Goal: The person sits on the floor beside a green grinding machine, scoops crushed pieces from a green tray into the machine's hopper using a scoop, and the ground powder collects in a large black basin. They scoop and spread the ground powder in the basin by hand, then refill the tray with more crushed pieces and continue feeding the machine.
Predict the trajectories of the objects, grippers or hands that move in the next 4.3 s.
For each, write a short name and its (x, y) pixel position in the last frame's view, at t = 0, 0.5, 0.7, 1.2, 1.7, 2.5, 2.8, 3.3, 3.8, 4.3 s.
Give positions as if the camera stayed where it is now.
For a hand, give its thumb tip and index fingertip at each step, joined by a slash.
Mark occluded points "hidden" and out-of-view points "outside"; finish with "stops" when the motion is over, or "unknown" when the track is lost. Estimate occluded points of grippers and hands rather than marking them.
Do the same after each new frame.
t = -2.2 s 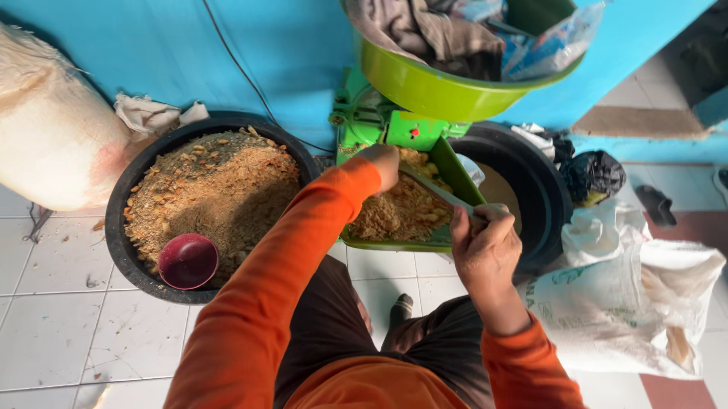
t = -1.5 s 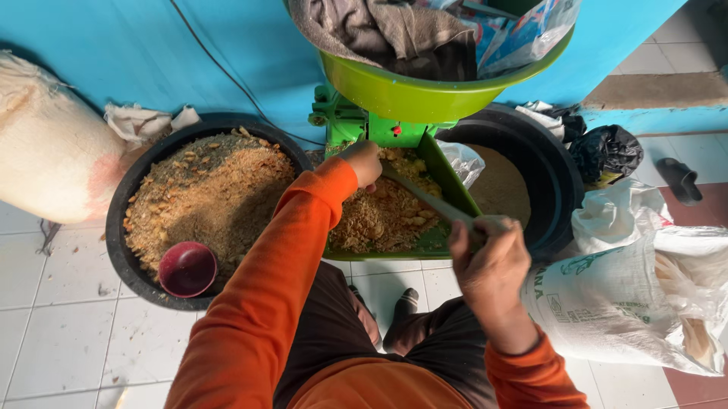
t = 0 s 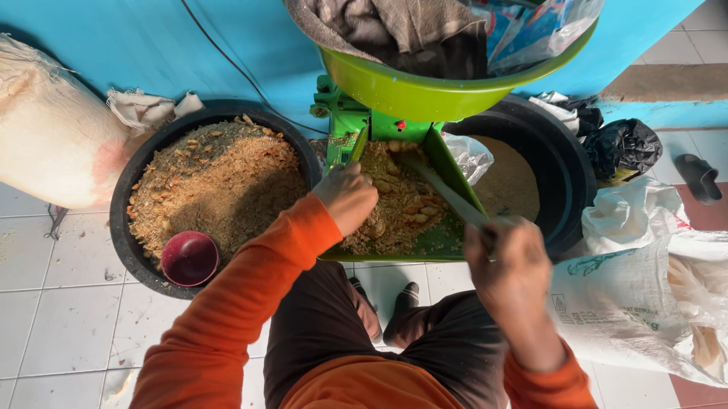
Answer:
wooden spatula: (448, 195) (450, 201) (458, 204) (463, 216) (459, 214) (471, 223) (455, 213) (436, 203) (446, 199) (461, 201)
left hand: (356, 204)/(351, 208) (375, 215)/(375, 201) (373, 211)/(378, 194) (363, 214)/(376, 194) (369, 216)/(370, 207) (368, 206)/(368, 205) (370, 211)/(366, 206) (367, 210)/(359, 208) (372, 213)/(353, 203) (389, 187)/(374, 170)
right hand: (477, 230)/(498, 234) (482, 240)/(504, 232) (492, 247)/(515, 240) (494, 263)/(519, 256) (509, 260)/(541, 254) (533, 280)/(564, 281) (485, 252)/(513, 247) (470, 248)/(495, 237) (476, 248)/(498, 238) (495, 251)/(522, 244)

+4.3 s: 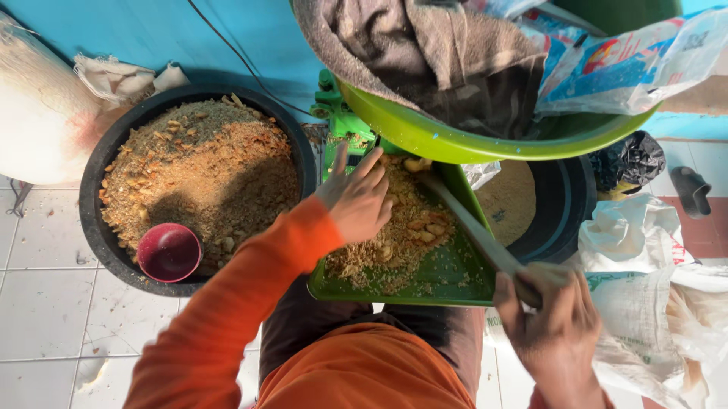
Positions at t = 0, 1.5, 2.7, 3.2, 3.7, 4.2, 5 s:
wooden spatula: (473, 229) (442, 225) (545, 301) (468, 225) (467, 232) (441, 229) (522, 295)
left hand: (393, 203)/(377, 179) (375, 217)/(380, 191) (387, 209)/(383, 207) (378, 235)/(371, 213) (367, 232)/(357, 223) (361, 233)/(358, 219) (366, 233)/(365, 220)
right hand: (505, 289)/(537, 288) (451, 269)/(475, 265) (599, 352)/(632, 348) (490, 271)/(519, 267) (504, 276)/(539, 275) (472, 284)/(502, 274) (585, 360)/(614, 362)

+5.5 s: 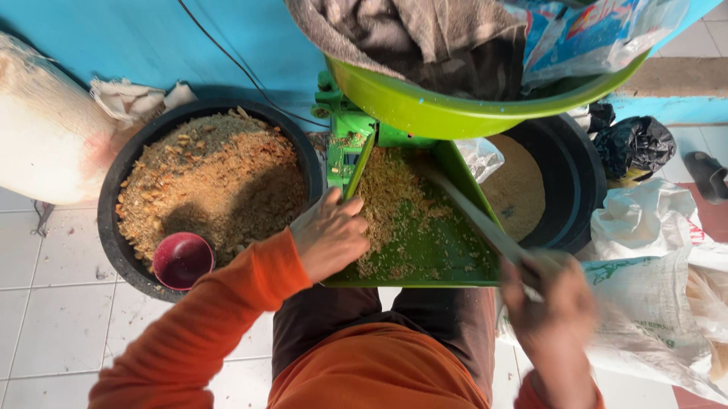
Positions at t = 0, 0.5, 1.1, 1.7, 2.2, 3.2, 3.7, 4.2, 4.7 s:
wooden spatula: (475, 217) (531, 259) (463, 208) (483, 223) (529, 280) (540, 286) (539, 287) (538, 290) (543, 286)
left hand: (352, 245)/(340, 251) (388, 180)/(394, 171) (381, 216)/(371, 206) (379, 222)/(368, 214) (369, 225)/(367, 222) (371, 226)/(364, 223) (372, 227)/(365, 225) (370, 227)/(363, 225) (372, 220)/(369, 212)
right hand: (501, 261)/(526, 257) (603, 325)/(628, 319) (489, 252)/(496, 239) (535, 283)/(537, 270) (627, 360)/(626, 333) (640, 365)/(641, 340) (633, 369)/(633, 342) (627, 372)/(630, 346) (636, 369)/(637, 344)

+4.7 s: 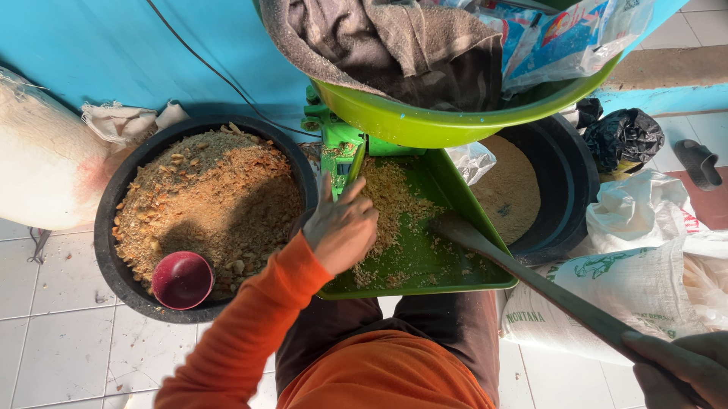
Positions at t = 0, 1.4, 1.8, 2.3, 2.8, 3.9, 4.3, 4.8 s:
wooden spatula: (540, 284) (461, 231) (461, 217) (467, 256) (458, 222) (453, 243) (484, 221) (486, 217)
left hand: (368, 228)/(364, 221) (375, 239)/(378, 230) (380, 239)/(373, 225) (383, 245)/(378, 220) (379, 245)/(376, 221) (378, 235)/(381, 219) (368, 281)/(345, 240) (310, 274)/(286, 239)
right hand: (637, 362)/(636, 336) (552, 283)/(549, 263) (532, 272)/(534, 252) (527, 319)/(527, 288) (489, 282)/(490, 258) (546, 310)/(545, 295) (583, 250)/(578, 237) (578, 237)/(581, 220)

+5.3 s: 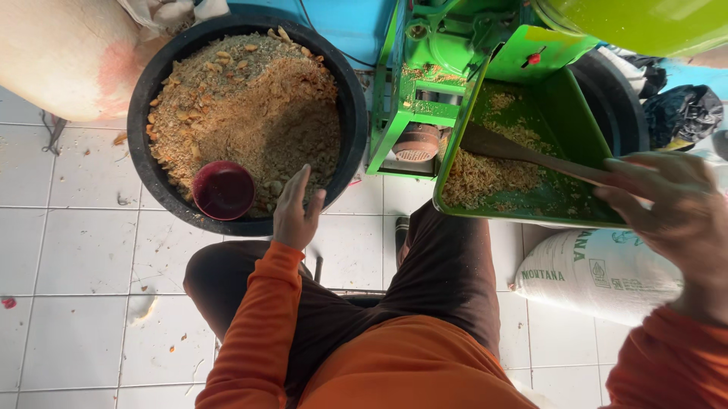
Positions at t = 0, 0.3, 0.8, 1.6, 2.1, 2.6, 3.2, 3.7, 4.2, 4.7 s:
wooden spatula: (560, 166) (571, 162) (534, 89) (526, 69) (530, 69) (556, 69) stops
left hand: (324, 190)/(307, 162) (315, 186)/(296, 160) (332, 187)/(321, 159) (355, 197)/(346, 169) (342, 197)/(332, 171) (480, 192)/(490, 149) (505, 197)/(509, 152) (493, 195)/(473, 186) (456, 172)/(462, 166) (445, 166)/(450, 168)
right hand: (606, 194)/(618, 169) (604, 187)/(609, 160) (558, 106)/(557, 87) (549, 112)/(560, 67) (559, 108)/(572, 65) (553, 152)/(572, 119) (535, 165)/(549, 133) (499, 194)/(509, 148) (510, 187)/(505, 180) (520, 177)/(514, 167)

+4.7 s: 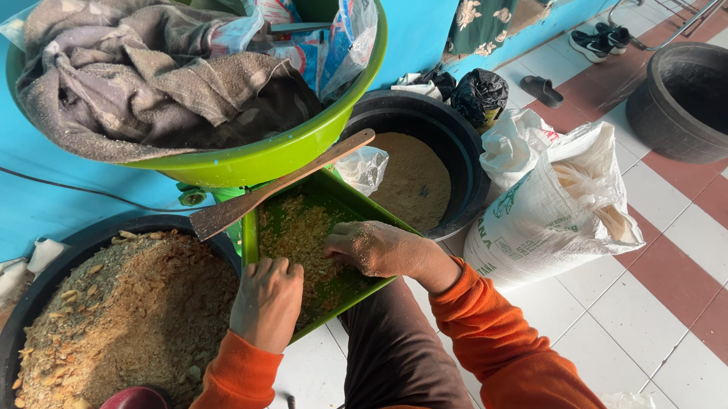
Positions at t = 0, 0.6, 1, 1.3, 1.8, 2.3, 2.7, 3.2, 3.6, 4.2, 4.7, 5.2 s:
left hand: (283, 285)/(290, 282) (290, 278)/(297, 262) (291, 273)/(296, 259) (291, 272)/(296, 261) (290, 270)/(296, 260) (293, 274)/(296, 266) (295, 271)/(298, 263) (295, 270)/(300, 264) (297, 271)/(298, 267) (300, 272)/(302, 265) (298, 270)/(296, 264) (296, 267)/(305, 257)

